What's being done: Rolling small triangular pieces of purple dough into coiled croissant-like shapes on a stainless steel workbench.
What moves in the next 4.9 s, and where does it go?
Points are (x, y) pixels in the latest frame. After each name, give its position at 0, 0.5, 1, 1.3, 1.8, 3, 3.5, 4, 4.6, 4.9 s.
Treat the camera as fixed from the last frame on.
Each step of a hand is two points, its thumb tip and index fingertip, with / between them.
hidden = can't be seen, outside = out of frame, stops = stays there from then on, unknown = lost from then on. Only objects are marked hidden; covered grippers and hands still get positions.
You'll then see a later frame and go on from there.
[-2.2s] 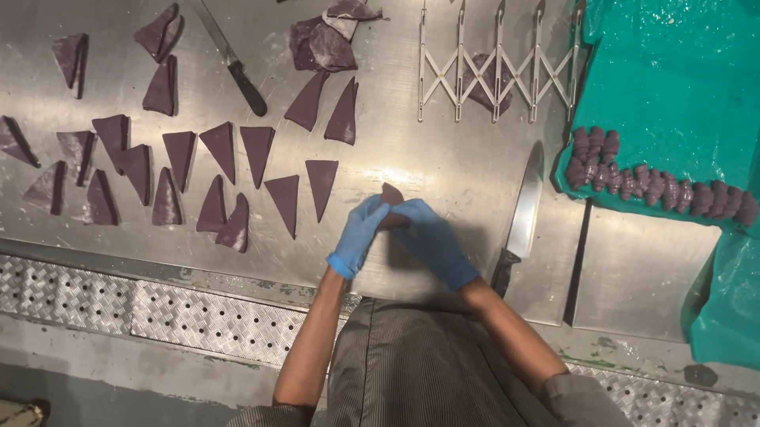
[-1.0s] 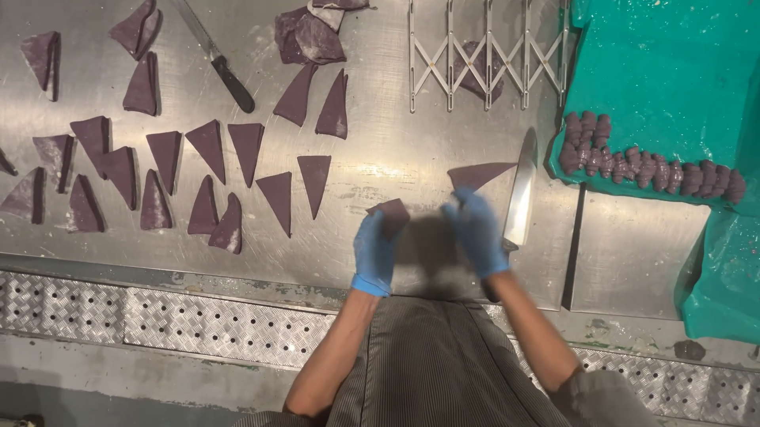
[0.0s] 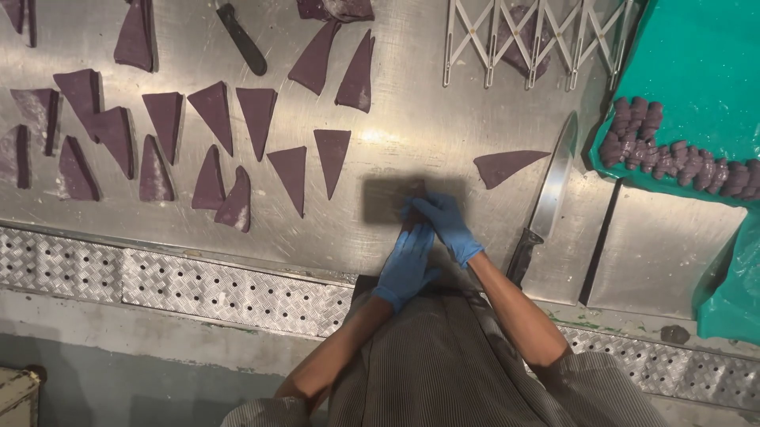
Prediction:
purple dough triangle: (414, 211) (421, 177) (424, 170) (429, 190) (427, 204) (426, 202) (424, 197) (422, 198) (425, 191) (424, 186)
left hand: (439, 272)/(429, 230) (445, 271)/(432, 229) (447, 268)/(437, 225) (422, 263)/(424, 231) (404, 241)/(413, 228) (412, 240)/(411, 230) (419, 229)/(418, 204) (411, 233)/(414, 222) (419, 219)/(418, 205) (420, 213)/(419, 192)
right hand: (416, 201)/(410, 201) (423, 112)/(415, 116) (428, 71)/(420, 76) (447, 190)/(452, 166) (445, 244)/(444, 229) (430, 244)/(434, 226) (425, 232)/(432, 217) (431, 235)/(428, 221) (429, 222)/(430, 204) (428, 214)/(430, 194)

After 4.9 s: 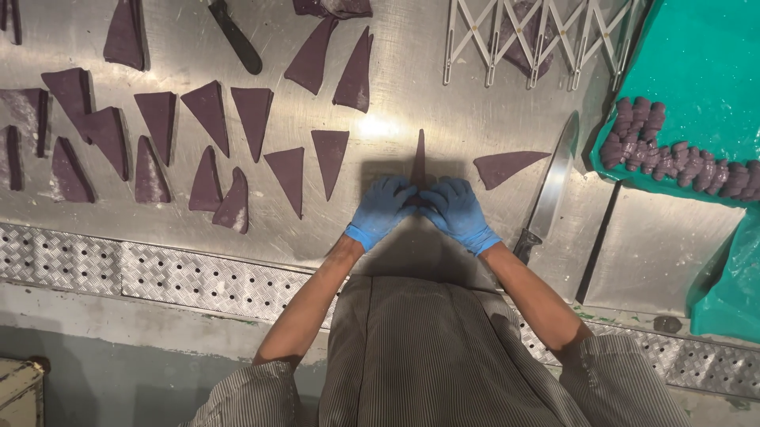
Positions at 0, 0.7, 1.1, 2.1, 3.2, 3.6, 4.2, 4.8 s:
purple dough triangle: (418, 181) (419, 165) (435, 172) (520, 211) (633, 214) (652, 170) (650, 122) (653, 129)
purple dough triangle: (505, 167) (505, 167) (505, 167) (505, 167) (505, 167) (505, 167) (475, 161) (454, 216)
left hand: (414, 209)/(413, 188) (416, 191)/(427, 168) (420, 180)/(432, 173) (502, 214)/(511, 189) (604, 207)/(608, 186) (556, 173)/(540, 145) (458, 173)/(451, 158) (452, 231)/(448, 204)
right hand: (422, 210)/(424, 190) (425, 190)/(433, 165) (433, 189)/(441, 147) (519, 211)/(526, 169) (602, 219)/(597, 189) (629, 173)/(621, 182) (624, 123)/(639, 140) (475, 212)/(456, 215)

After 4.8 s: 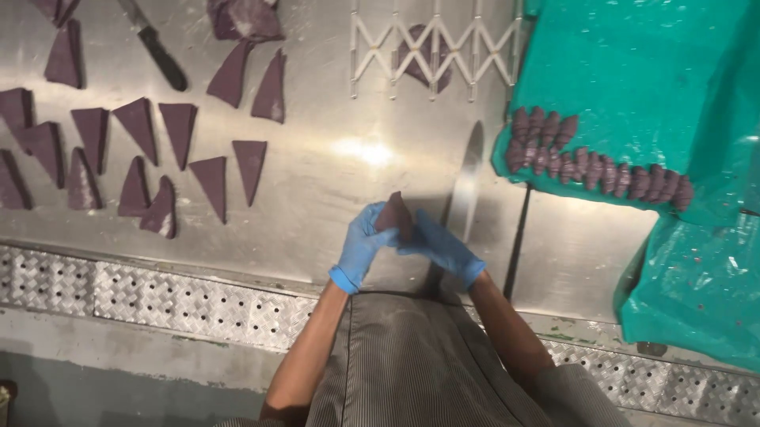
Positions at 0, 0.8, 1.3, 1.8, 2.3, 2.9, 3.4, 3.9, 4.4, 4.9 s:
purple dough triangle: (395, 217) (353, 217) (353, 182) (350, 177) (353, 203) (352, 213) (348, 216) (351, 211) stops
left hand: (395, 232)/(392, 207) (385, 278)/(374, 238) (392, 279)/(379, 235) (391, 276)/(377, 232) (348, 248)/(351, 229) (346, 244)/(345, 237) (337, 250)/(342, 237) (356, 248)/(351, 239) (357, 241)/(351, 223) (353, 241)/(353, 225)
right hand: (420, 216)/(405, 220) (355, 209)/(351, 206) (349, 121)/(345, 126) (343, 85)/(340, 91) (374, 246)/(373, 228) (368, 244)/(369, 237) (375, 251)/(370, 239) (364, 248)/(370, 238) (366, 246)/(363, 236) (368, 238)/(361, 224)

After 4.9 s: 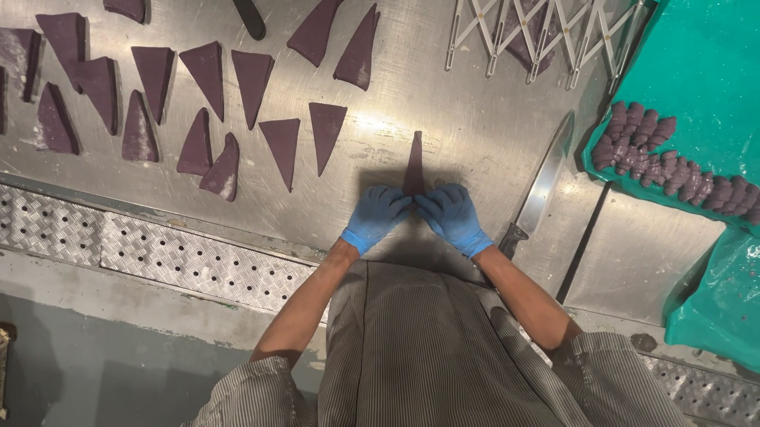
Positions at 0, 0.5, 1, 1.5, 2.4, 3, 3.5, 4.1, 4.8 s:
purple dough triangle: (414, 179) (415, 172) (415, 162) (430, 156) (472, 195) (552, 203) (604, 183) (683, 143) (681, 113)
left hand: (407, 213)/(409, 197) (410, 199)/(410, 181) (413, 189)/(414, 168) (415, 159)/(418, 139) (467, 207)/(477, 178) (552, 212)/(561, 191) (610, 191)/(611, 164) (569, 154)/(552, 125) (347, 142)/(332, 121)
right hand: (423, 212)/(419, 197) (420, 201)/(420, 183) (421, 187)/(421, 168) (425, 172)/(438, 132) (488, 203)/(493, 162) (565, 205)/(578, 173) (608, 189)/(622, 160) (683, 140)/(669, 154) (676, 108)/(680, 128)

